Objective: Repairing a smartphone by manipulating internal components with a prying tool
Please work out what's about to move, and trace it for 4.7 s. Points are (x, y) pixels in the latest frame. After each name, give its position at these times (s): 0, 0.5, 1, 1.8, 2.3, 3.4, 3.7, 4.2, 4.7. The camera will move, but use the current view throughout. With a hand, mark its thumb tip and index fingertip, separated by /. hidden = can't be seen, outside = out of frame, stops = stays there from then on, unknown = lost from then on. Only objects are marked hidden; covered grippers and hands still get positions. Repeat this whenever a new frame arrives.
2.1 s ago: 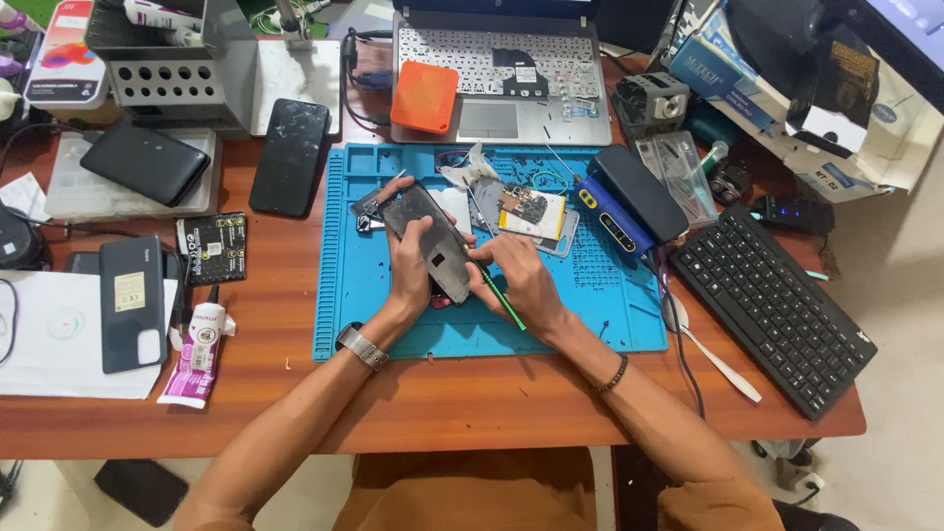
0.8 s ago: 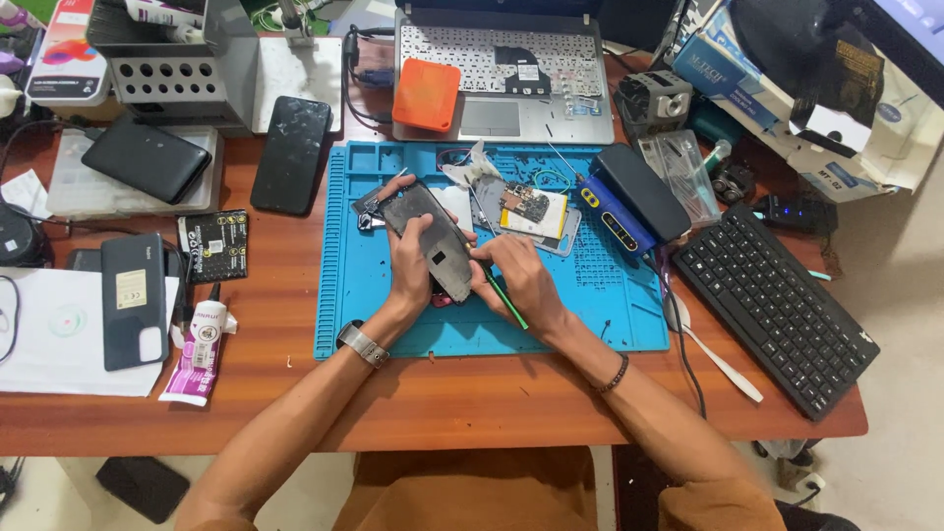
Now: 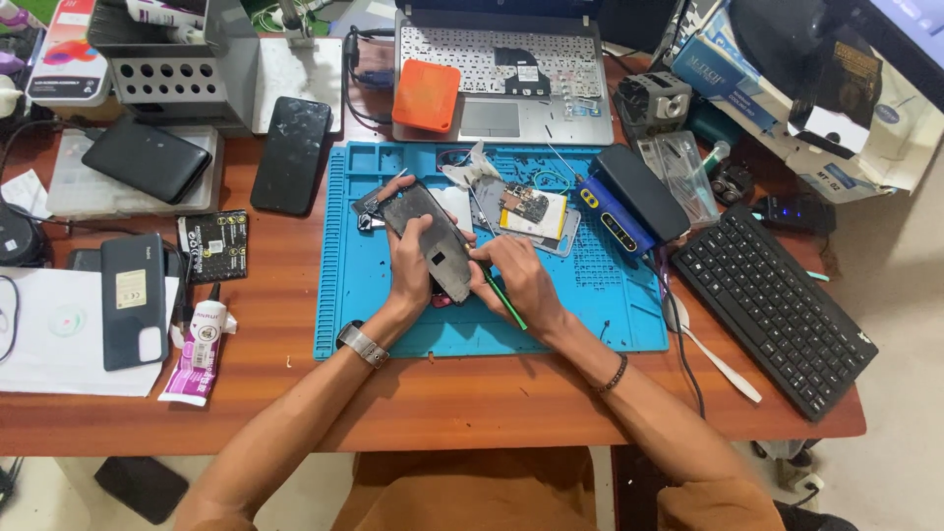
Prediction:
left hand: (431, 216)/(430, 204) (432, 214)/(423, 203) (431, 213)/(424, 200) (432, 212)/(429, 201) (441, 212)/(427, 201) (447, 214)/(426, 194) (421, 211)/(411, 187) (435, 223)/(429, 204) (436, 221)/(432, 201)

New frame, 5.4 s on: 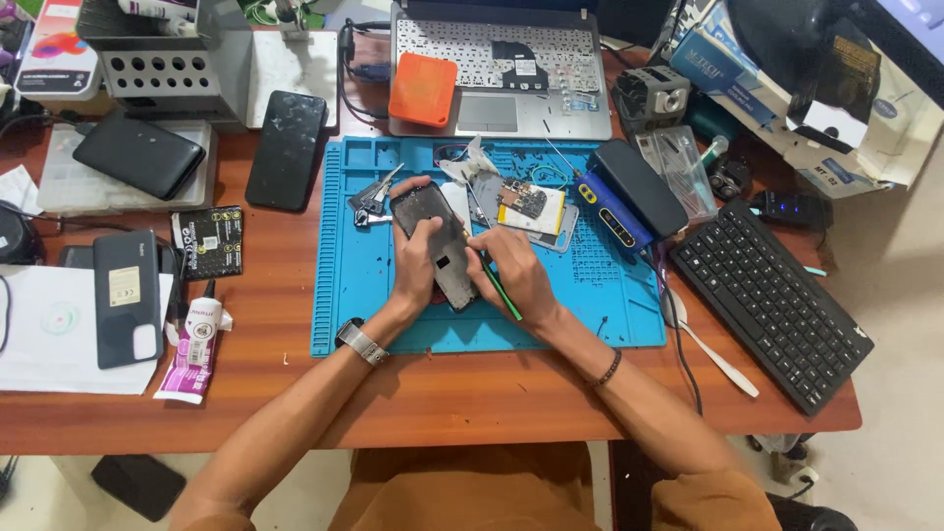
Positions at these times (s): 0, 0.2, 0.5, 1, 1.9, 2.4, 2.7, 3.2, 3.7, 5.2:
left hand: (436, 215)/(424, 176) (441, 214)/(424, 188) (452, 212)/(426, 187) (448, 211)/(423, 187) (439, 206)/(416, 179) (437, 212)/(428, 197) (448, 212)/(425, 188) (433, 217)/(411, 196) (438, 208)/(424, 182) (428, 210)/(421, 182)

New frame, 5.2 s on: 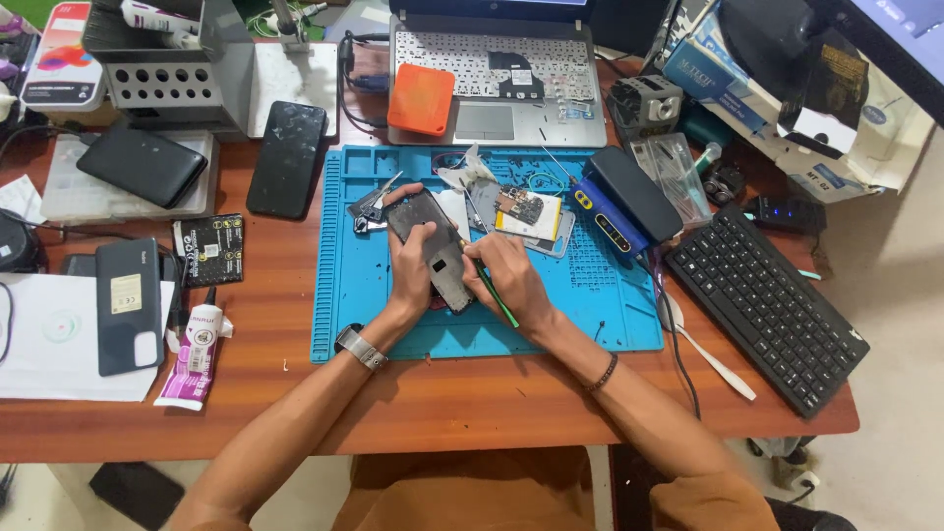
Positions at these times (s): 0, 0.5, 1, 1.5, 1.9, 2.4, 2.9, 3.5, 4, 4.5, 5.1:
left hand: (425, 217)/(419, 191) (432, 219)/(421, 195) (427, 224)/(408, 203) (435, 221)/(416, 201) (433, 223)/(412, 201) (429, 220)/(424, 191) (432, 219)/(421, 191) (443, 221)/(413, 198) (425, 224)/(402, 205) (427, 214)/(411, 184) (440, 220)/(418, 196)

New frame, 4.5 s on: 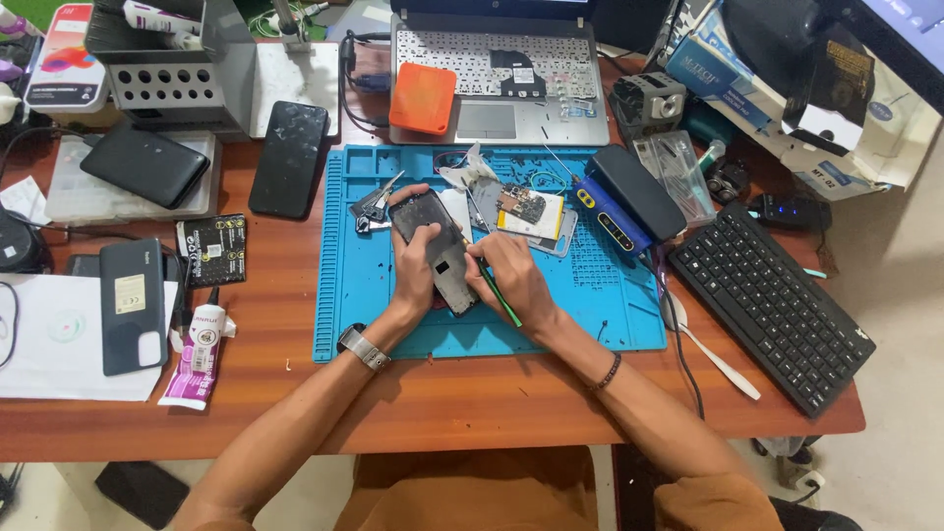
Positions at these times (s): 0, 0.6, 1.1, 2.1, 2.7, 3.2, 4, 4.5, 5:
left hand: (429, 213)/(413, 183) (442, 219)/(420, 195) (442, 219)/(418, 195) (431, 216)/(419, 187) (422, 231)/(416, 200) stops

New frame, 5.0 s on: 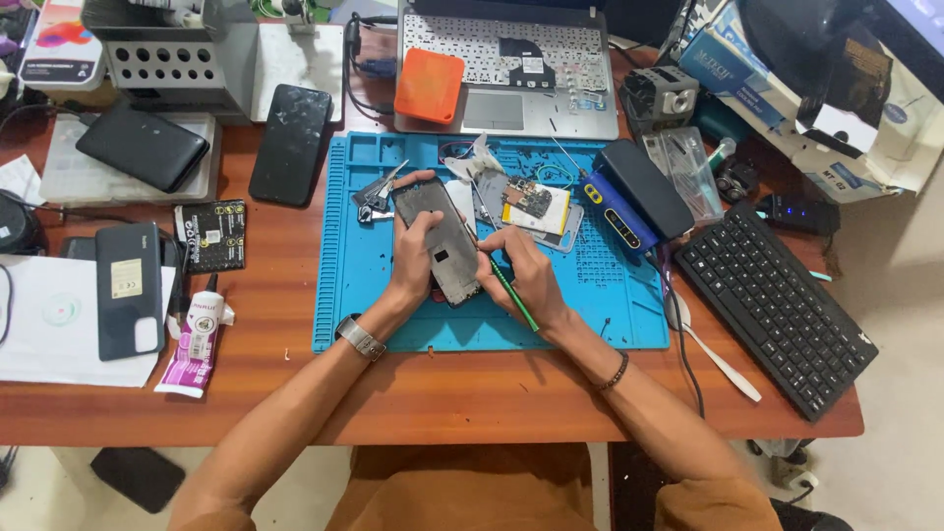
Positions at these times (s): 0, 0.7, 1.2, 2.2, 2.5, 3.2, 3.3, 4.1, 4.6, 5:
left hand: (437, 210)/(420, 191) (457, 212)/(421, 180) (423, 214)/(414, 191) (426, 217)/(419, 193) (439, 207)/(419, 180) (447, 202)/(457, 203) (438, 201)/(456, 207) (432, 202)/(461, 212) (434, 214)/(454, 192) (433, 215)/(452, 194)

